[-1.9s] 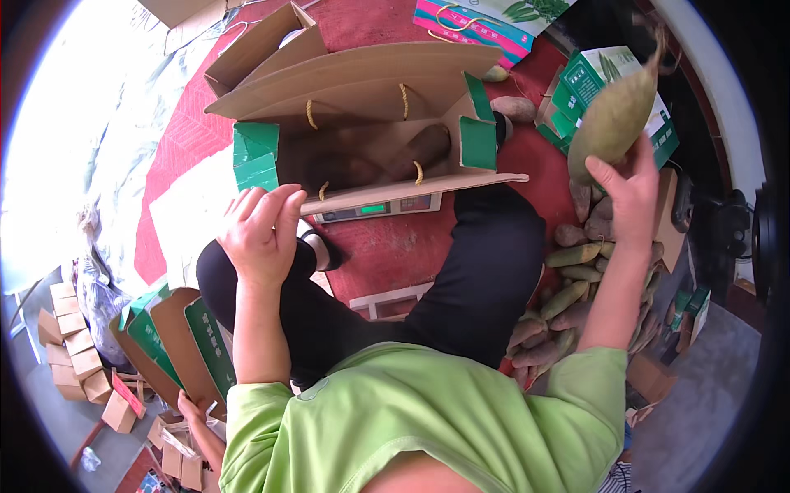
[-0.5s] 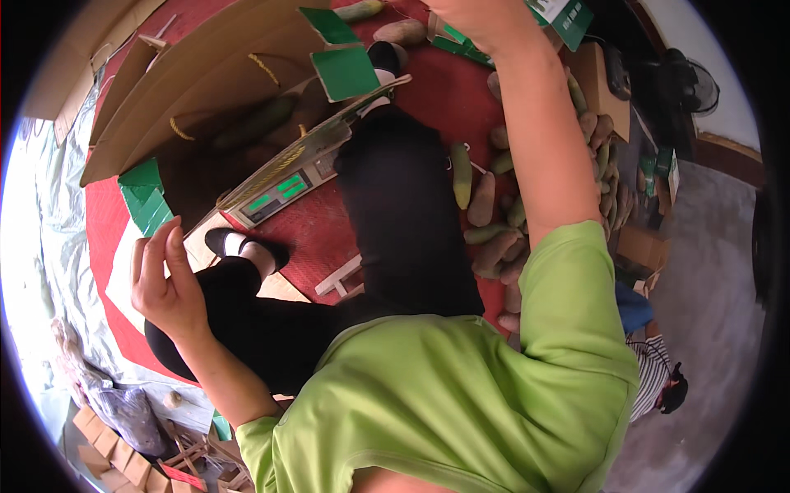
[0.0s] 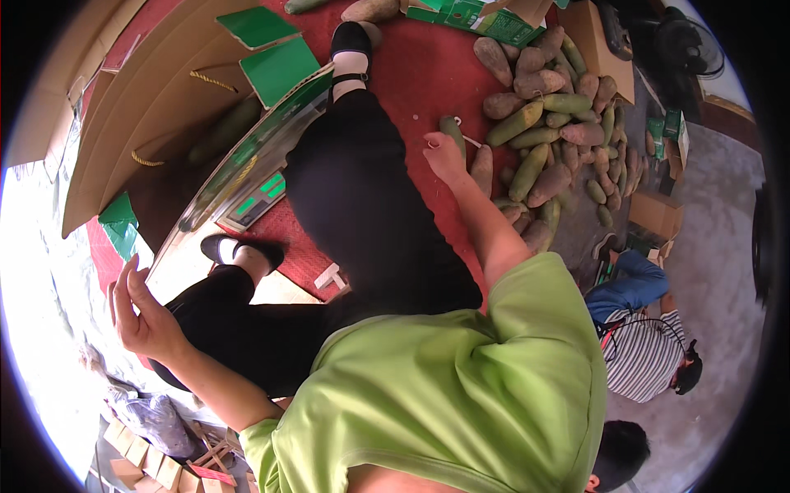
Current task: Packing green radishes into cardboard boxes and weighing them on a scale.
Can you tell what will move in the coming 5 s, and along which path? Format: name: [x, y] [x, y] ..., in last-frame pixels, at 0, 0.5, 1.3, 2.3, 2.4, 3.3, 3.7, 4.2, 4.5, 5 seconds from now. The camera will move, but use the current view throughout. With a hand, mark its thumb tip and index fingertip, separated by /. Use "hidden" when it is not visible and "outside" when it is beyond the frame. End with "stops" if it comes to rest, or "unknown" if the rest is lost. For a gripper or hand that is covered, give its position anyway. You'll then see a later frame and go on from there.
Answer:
green radish with yellowish end: [452, 136] [446, 133] hidden [73, 113] [122, 147] [213, 156] stops
left hand: [129, 270]/[129, 258] [125, 274]/[125, 264] [138, 270]/[136, 259] [162, 260]/[155, 259] [166, 260]/[158, 259] [147, 266]/[145, 260] [130, 272]/[130, 261] [121, 265]/[122, 251] stops
right hand: [421, 150]/[424, 140] [437, 156]/[464, 135] [393, 136]/[411, 130] [124, 130]/[112, 63] [160, 151]/[132, 104] [207, 22]/outside [410, 140]/[408, 130] [425, 177]/[426, 167] [433, 175]/[434, 162] [454, 182]/[475, 178]

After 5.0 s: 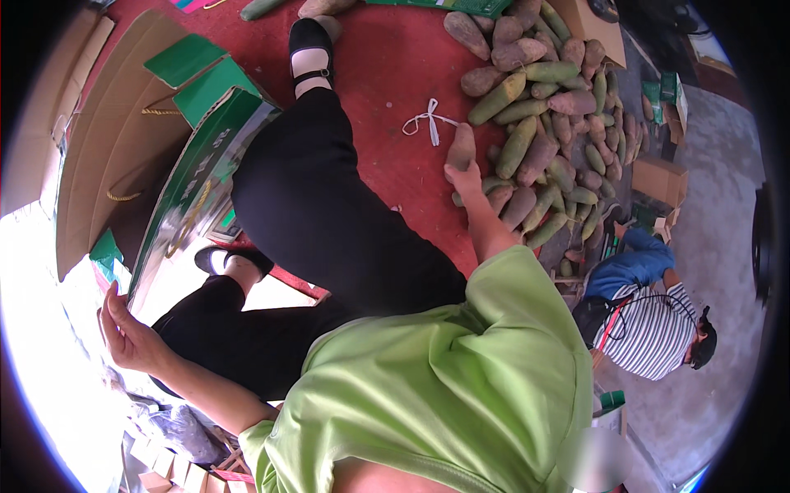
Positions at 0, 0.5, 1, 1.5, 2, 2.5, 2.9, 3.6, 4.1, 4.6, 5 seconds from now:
green cardboard gift box with yellow handles: [167, 158] [167, 158] [172, 169] [172, 170] [164, 174] [170, 171] stops
brown dirt-covered radish: [462, 147] [417, 131] [422, 116] [364, 2] [151, 179] [197, 122] stops
left hand: [109, 297]/[111, 284] [112, 291]/[113, 280] [129, 301]/[127, 289] [149, 291]/[138, 290] [148, 292]/[141, 294] [138, 299]/[131, 295] [109, 312]/[108, 299] [94, 310]/[94, 294] [96, 308]/[97, 293] [97, 307]/[99, 291] [99, 310]/[101, 297]
right hand: [445, 165]/[467, 159] [414, 139]/[441, 136] [400, 130]/[422, 126] [350, 33]/outside [170, 177]/[118, 167] [111, 103]/[90, 84] [409, 93]/[405, 78] [483, 194]/[494, 183] [495, 189]/[495, 191] [482, 193]/[499, 182] [484, 202]/[499, 188]

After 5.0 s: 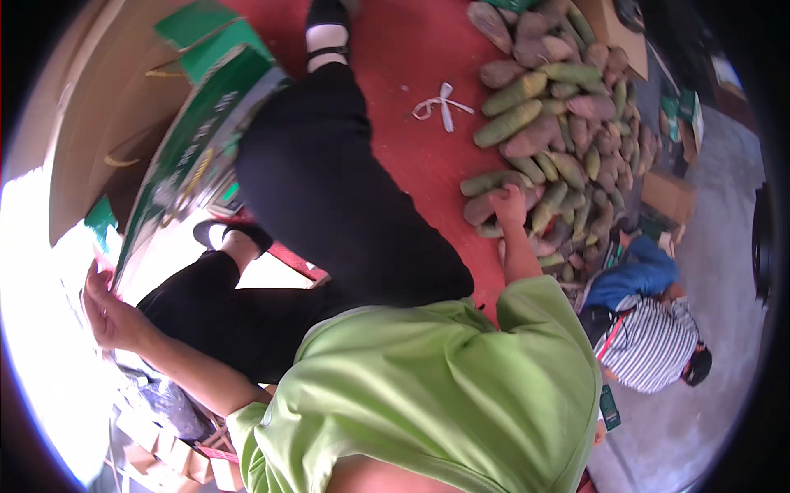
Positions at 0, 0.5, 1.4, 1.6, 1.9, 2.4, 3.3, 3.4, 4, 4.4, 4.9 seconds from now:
green cardboard gift box with yellow handles: [160, 129] [160, 129] [160, 129] [160, 129] [160, 129] [160, 129] [160, 129] [160, 129] [162, 143] [163, 141] [163, 149]
brown dirt-covered radish: [526, 197] [515, 189] [163, 95] [201, 162] stops
brown dirt-covered radish: [479, 208] [479, 208] [479, 208] [479, 208] [479, 208] [479, 208] hidden hidden [449, 12] [153, 54] [161, 149]
left hand: [90, 277]/[93, 264] [120, 262]/[114, 256] [120, 261]/[115, 259] [110, 262]/[108, 255] [106, 264]/[105, 252] [85, 272]/[89, 257] [113, 262]/[110, 255] [115, 261]/[111, 256] [144, 274]/[133, 271] stops
right hand: [492, 197]/[509, 184] [484, 194]/[499, 179] [86, 157]/[87, 85] [111, 132]/[111, 99] outside [494, 174]/[498, 166] [459, 185]/[456, 165] [454, 182]/[450, 162] [474, 40]/outside [119, 114]/[90, 27] [110, 168]/[104, 130]

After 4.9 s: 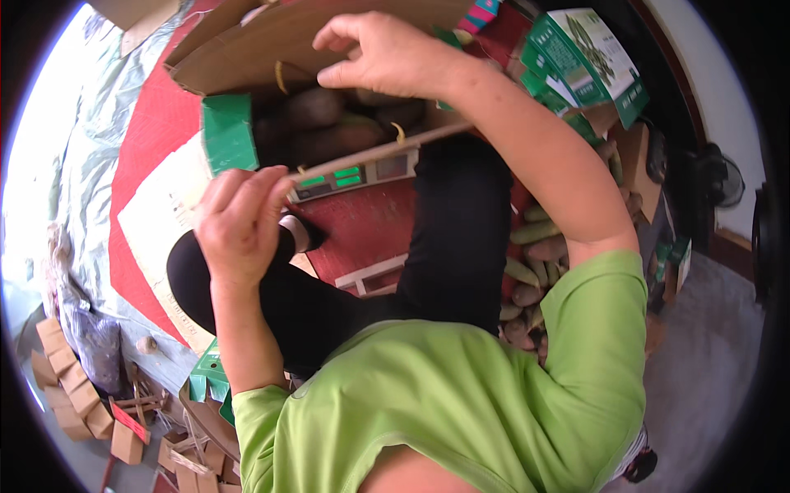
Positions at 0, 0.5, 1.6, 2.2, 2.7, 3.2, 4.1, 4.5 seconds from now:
green cardboard gift box with yellow handles: [333, 105] [350, 101] stops
long green radish: [522, 272] [522, 272] [509, 267] [460, 255] [483, 220] [514, 168] [528, 156] hidden
left hand: [286, 181]/[277, 172] [217, 169]/[221, 160] [179, 146]/[187, 135] [186, 153]/[193, 143] [232, 164]/[230, 156] [215, 154]/[221, 144] [257, 169]/[249, 151] [245, 161]/[228, 137]
right hand: [325, 77]/[325, 43] [532, 157]/[531, 146] [488, 246]/[496, 248] [458, 267]/[471, 243] [467, 266]/[474, 251] [505, 196]/[515, 179] [520, 186]/[540, 165] [502, 221]/[503, 216]

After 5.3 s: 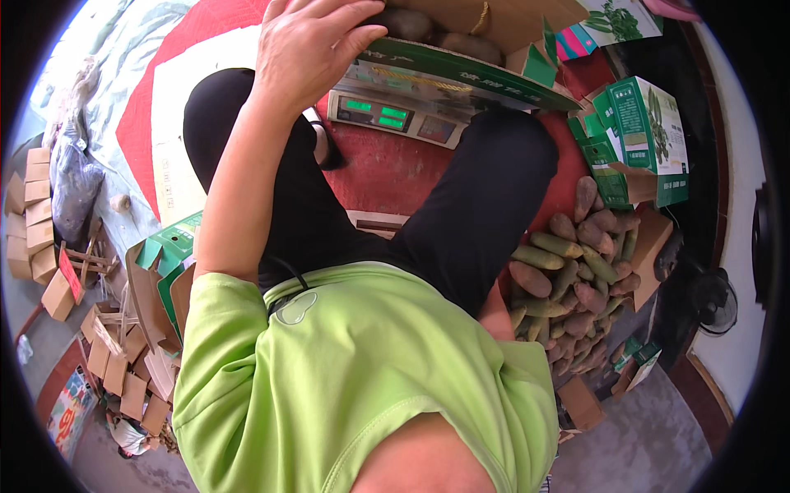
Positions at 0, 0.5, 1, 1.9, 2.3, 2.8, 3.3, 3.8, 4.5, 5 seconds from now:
green cardboard gift box with yellow handles: [444, 52] [445, 61] [437, 61] [430, 34] [430, 38] [358, 8] [159, 118] [193, 244] [148, 244] [148, 244]
left hand: [371, 32]/[374, 2] [383, 50]/outside [330, 10]/outside outside/[304, 2] outside/[322, 9] [221, 11]/[254, 25] [108, 155]/[130, 158] [141, 248]/[155, 252] [109, 226]/[105, 226] [155, 50]/[154, 31]
right hand: [523, 248]/[525, 244] [533, 200]/[531, 196] [621, 144]/[620, 132] [546, 57]/[543, 75] [545, 49]/[530, 74] outside [232, 53]/[244, 72] [215, 229]/[239, 219] [185, 120]/[190, 115] [613, 100]/[613, 102]

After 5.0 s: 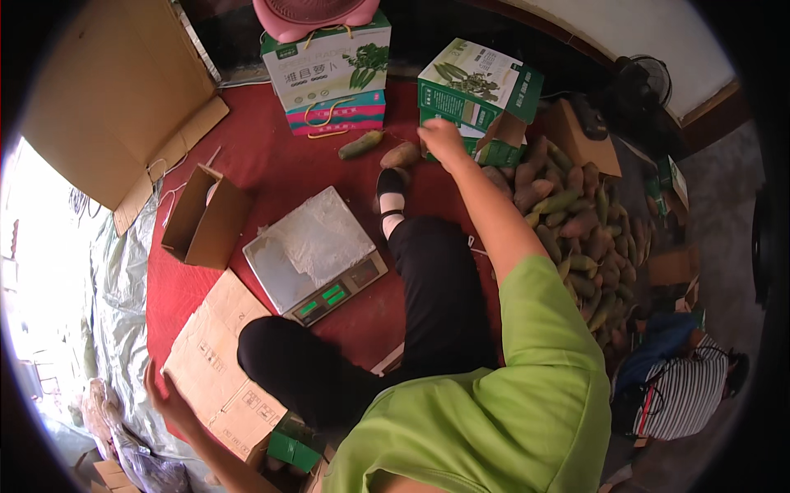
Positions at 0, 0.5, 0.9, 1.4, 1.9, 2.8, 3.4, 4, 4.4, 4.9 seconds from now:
green and white cardboard gift box: [479, 89] [485, 89] [473, 84] [391, 125] [305, 199] [280, 230] [306, 231] [306, 234] [308, 226] [295, 238]
small green radish: hidden hidden hidden hidden hidden hidden [477, 300] [481, 294] [486, 297] [471, 241]
left hand: [165, 374]/[153, 363] [307, 271]/[304, 243] [301, 269]/[296, 245] [312, 269]/[287, 229] [293, 291]/[260, 252] [229, 310]/[156, 289] [275, 297]/[271, 271] [272, 292]/[273, 281] [279, 298]/[279, 286] [286, 295]/[286, 285]
right hand: [420, 129]/[424, 127] [476, 139]/[493, 132] [515, 105]/[513, 101] [395, 25]/[387, 22] [206, 220]/[208, 219] [340, 209]/[335, 206] [421, 181]/[413, 178] [457, 303]/[468, 292] [452, 308]/[467, 297] [468, 260]/[475, 244]

